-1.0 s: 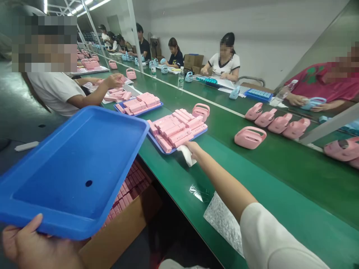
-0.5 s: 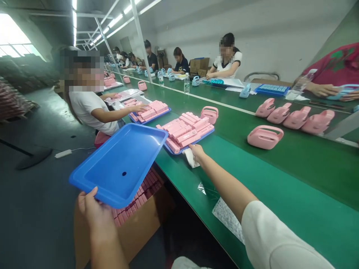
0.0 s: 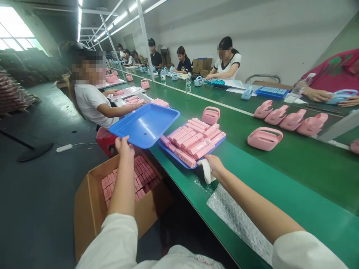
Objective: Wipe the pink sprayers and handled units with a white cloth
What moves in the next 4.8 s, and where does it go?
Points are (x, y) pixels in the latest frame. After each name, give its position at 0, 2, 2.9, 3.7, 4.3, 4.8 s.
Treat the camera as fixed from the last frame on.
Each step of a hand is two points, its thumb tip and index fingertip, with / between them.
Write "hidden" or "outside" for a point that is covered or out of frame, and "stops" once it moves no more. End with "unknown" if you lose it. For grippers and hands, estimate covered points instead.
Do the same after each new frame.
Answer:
empty blue plastic tray: (146, 125) (171, 126) stops
blue tray piled with pink sprayers: (192, 142) (227, 179) (227, 173) (227, 173) (225, 178) (229, 173)
white wiping cloth: (206, 170) (273, 246) (221, 192) (178, 177) (260, 180) (348, 177)
pink sprayer with silver band: hidden hidden (176, 166) (173, 152) (240, 151) (245, 155)
left hand: (130, 132)/(127, 134) (177, 139)/(177, 140) (168, 139)/(169, 136) unknown
right hand: (202, 153)/(201, 156) (254, 207)/(256, 211) (215, 187)/(211, 185) (176, 161)/(176, 156) (250, 166)/(245, 152) (346, 161)/(348, 145)

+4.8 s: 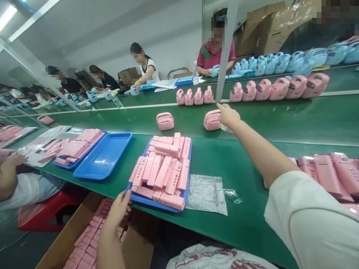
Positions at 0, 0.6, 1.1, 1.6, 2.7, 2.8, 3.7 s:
blue tray piled with pink sprayers: (162, 172) (169, 169) stops
white wiping cloth: (225, 126) (227, 131) (218, 119) (226, 115) (266, 172) (281, 202) (253, 211)
pink unit with handle: (213, 121) (213, 118) (209, 115) (215, 117) (222, 165) (220, 176) (206, 191)
pink unit with handle: (165, 122) (169, 122) (170, 123) hidden (203, 149) stops
left hand: (130, 188)/(127, 191) (174, 116)/(171, 113) (173, 119)/(170, 117) unknown
right hand: (219, 118)/(216, 107) (217, 121)/(215, 112) (210, 110)/(214, 108) (218, 107)/(221, 109) (243, 151)/(248, 148) (247, 175)/(250, 170) (250, 212)/(248, 198)

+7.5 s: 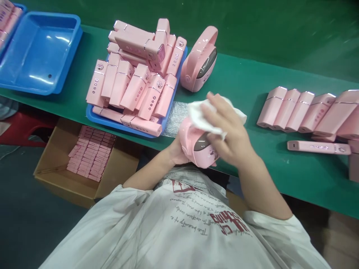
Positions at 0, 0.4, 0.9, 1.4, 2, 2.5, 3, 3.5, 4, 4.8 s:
white wiping cloth: (213, 116) (237, 109) (235, 109) (235, 148) (248, 133) (237, 139) (257, 133) (252, 130) (255, 126) (260, 68)
pink unit with handle: (199, 143) (218, 140) (217, 149) (209, 143) (210, 141) (208, 135) (266, 121) outside outside hidden
pink sprayer with silver band: (271, 107) (271, 107) (271, 107) (271, 107) (271, 107) (271, 107) (271, 107) (269, 100) (261, 97) (278, 37)
left hand: (201, 123)/(219, 127) (205, 147)/(219, 145) (210, 171)/(205, 121) (206, 159)/(201, 121) (181, 138)/(198, 119) (180, 132)/(198, 123) (224, 142)/(209, 102) (263, 49)/outside (248, 50)/(261, 1) (196, 65)/(187, 41)
right hand: (205, 136)/(195, 114) (224, 114)/(223, 115) (225, 115)/(217, 113) (223, 160)/(230, 139) (242, 143)/(233, 118) (224, 160)/(226, 132) (260, 124)/(268, 117) (257, 120)/(263, 123) (261, 118)/(263, 113) (259, 53)/(268, 57)

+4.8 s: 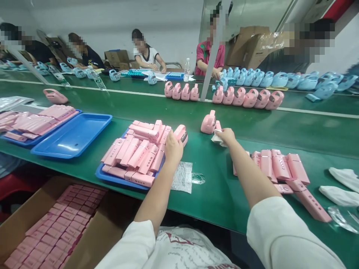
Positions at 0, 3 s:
pink unit with handle: (180, 137) (199, 152)
pink sprayer with silver band: (218, 127) (247, 134)
left hand: (178, 140)/(173, 130) (204, 159)/(190, 143)

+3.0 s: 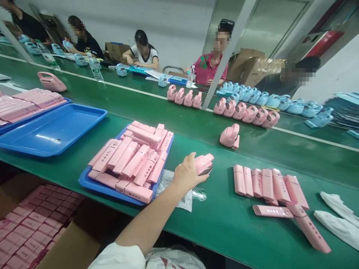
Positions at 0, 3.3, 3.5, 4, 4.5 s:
pink unit with handle: (203, 164) (199, 162) (200, 165) (198, 157) (199, 155)
left hand: (209, 173)/(195, 154) (227, 184)/(224, 172) (205, 161)/(203, 152) (200, 156)/(200, 153) (201, 156)/(200, 155)

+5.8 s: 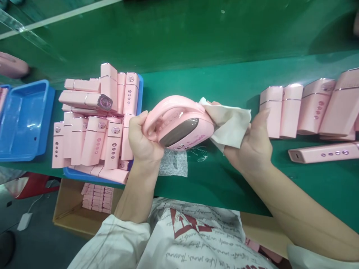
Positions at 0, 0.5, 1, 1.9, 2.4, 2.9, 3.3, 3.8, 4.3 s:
white wiping cloth: (229, 125) (223, 151) (241, 114) (233, 113) (247, 127) (224, 118) (225, 127) (204, 134) (211, 155)
pink unit with handle: (179, 124) (208, 171) (210, 129) (202, 122) (207, 125) (205, 158) (198, 147) (180, 126) (179, 126)
left hand: (147, 108)/(154, 125) (191, 123)/(192, 137) (181, 122)/(182, 130) (177, 125)/(187, 108) (177, 125)/(185, 121) unknown
right hand: (261, 107)/(214, 104) (232, 143)/(196, 138) (247, 106)/(231, 109) (239, 112)/(222, 96) (253, 109)/(228, 99) (236, 116)/(208, 117) (241, 138)/(211, 111) (198, 149)/(185, 129) (216, 134)/(211, 142)

